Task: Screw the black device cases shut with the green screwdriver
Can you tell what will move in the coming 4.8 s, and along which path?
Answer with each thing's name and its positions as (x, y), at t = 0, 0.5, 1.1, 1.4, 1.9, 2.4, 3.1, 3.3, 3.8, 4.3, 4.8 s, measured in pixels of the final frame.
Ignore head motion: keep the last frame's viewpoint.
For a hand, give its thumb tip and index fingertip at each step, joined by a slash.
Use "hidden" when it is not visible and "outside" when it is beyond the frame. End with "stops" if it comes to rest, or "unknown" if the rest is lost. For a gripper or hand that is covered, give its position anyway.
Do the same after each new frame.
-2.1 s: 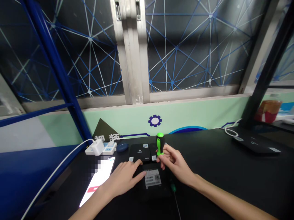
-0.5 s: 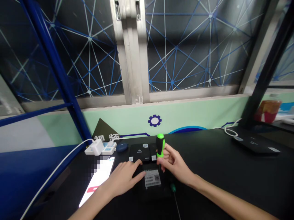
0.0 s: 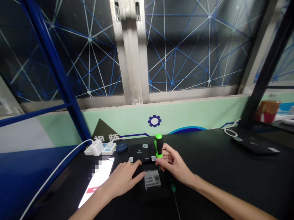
right hand: (157, 159)/(160, 155) (157, 158)/(158, 163) (160, 153)/(158, 165) (159, 155)/(157, 164) (161, 153)/(155, 163) (157, 159)/(158, 163) (161, 154)/(157, 165) (159, 155)/(157, 164) (160, 153)/(159, 162) (158, 156)/(159, 161) (157, 158)/(158, 162)

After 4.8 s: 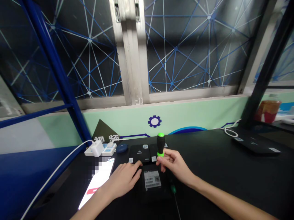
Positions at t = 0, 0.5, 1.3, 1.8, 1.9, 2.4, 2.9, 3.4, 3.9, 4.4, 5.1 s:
left hand: (141, 169)/(143, 168) (142, 169)/(143, 168) (141, 169)/(143, 167) (141, 169)/(144, 168) (141, 169)/(143, 168) (141, 169)/(143, 168) (141, 169)/(143, 167) (141, 169)/(143, 167) (141, 170)/(143, 168) (143, 170)/(143, 167) (145, 176)/(142, 167)

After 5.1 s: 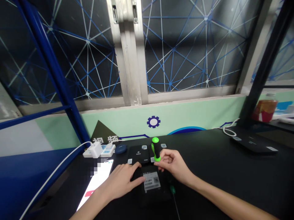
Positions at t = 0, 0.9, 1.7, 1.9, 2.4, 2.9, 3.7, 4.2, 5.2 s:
bright green and black screwdriver: (157, 156) (159, 155) (157, 153) (157, 153) (159, 154) (157, 153) (162, 147) (174, 147) (176, 164)
left hand: (144, 177)/(141, 168) (145, 176)/(142, 168) (144, 176)/(141, 169) (145, 177)/(142, 169) (145, 176)/(142, 169) (144, 176)/(142, 169) (144, 176)/(142, 169) (146, 182)/(140, 170) (146, 186)/(138, 174)
right hand: (154, 165)/(161, 163) (154, 162)/(159, 160) (154, 162)/(160, 160) (154, 162)/(159, 160) (153, 161)/(157, 159) (155, 160)/(155, 161) (157, 155)/(159, 157) (169, 138)/(171, 149) (170, 152)/(172, 149)

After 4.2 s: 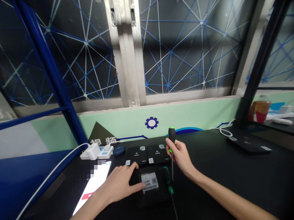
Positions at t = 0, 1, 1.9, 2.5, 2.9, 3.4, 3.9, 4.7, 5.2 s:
bright green and black screwdriver: (172, 148) (173, 165) (176, 169) stops
black device case: (150, 186) (149, 186) (149, 186) (145, 169) (145, 180) (147, 184) (144, 196) (144, 188) (144, 188)
left hand: (144, 183)/(138, 171) (144, 187)/(136, 176) (144, 188)/(135, 175) (138, 172)/(131, 163) (140, 190)/(143, 171) (141, 214)/(147, 172) (142, 208)/(149, 174) (141, 175)/(126, 191) (129, 161)/(130, 163)
right hand: (166, 139)/(169, 150) (167, 152)/(170, 149) (171, 151)/(173, 153) (153, 171)/(152, 163) (159, 188)/(154, 177) (159, 185)/(158, 178) (158, 168)/(160, 173) (156, 173)/(154, 170) (151, 208)/(142, 174)

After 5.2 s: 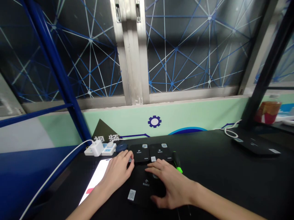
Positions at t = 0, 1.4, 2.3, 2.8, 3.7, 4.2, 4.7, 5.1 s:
black device case: (147, 185) (161, 152) (159, 149) stops
black device case: (139, 153) (135, 165) (144, 182) (146, 182) (147, 182) (146, 178) (148, 183) (148, 185)
left hand: (132, 159)/(132, 161) (138, 169)/(137, 156) (151, 195)/(148, 167) (147, 193)/(141, 168) (145, 172)/(139, 167) (142, 172)/(143, 175) (142, 208)/(150, 171) (144, 199)/(150, 169)
right hand: (153, 205)/(145, 172) (164, 162)/(155, 148) (161, 161)/(162, 164) (157, 194)/(155, 170) (154, 178)/(154, 162) (158, 181)/(155, 171) (162, 201)/(158, 188) (163, 214)/(157, 194)

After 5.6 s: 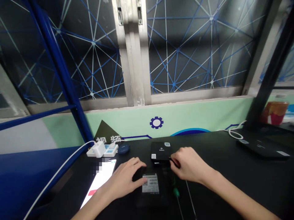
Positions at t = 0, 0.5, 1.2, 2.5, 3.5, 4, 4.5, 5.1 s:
bright green and black screwdriver: (183, 170) (183, 169) (177, 143) (159, 153) (160, 154) (159, 152) (160, 154) (159, 155)
left hand: (147, 178)/(147, 168) (146, 172)/(145, 171) (143, 170)/(144, 171) stops
right hand: (174, 160)/(182, 168) (183, 165)/(182, 166) (178, 140)/(181, 129) (155, 163)/(156, 163) (155, 163)/(156, 166) (159, 161)/(156, 165) (157, 162)/(159, 165) (154, 163)/(156, 166)

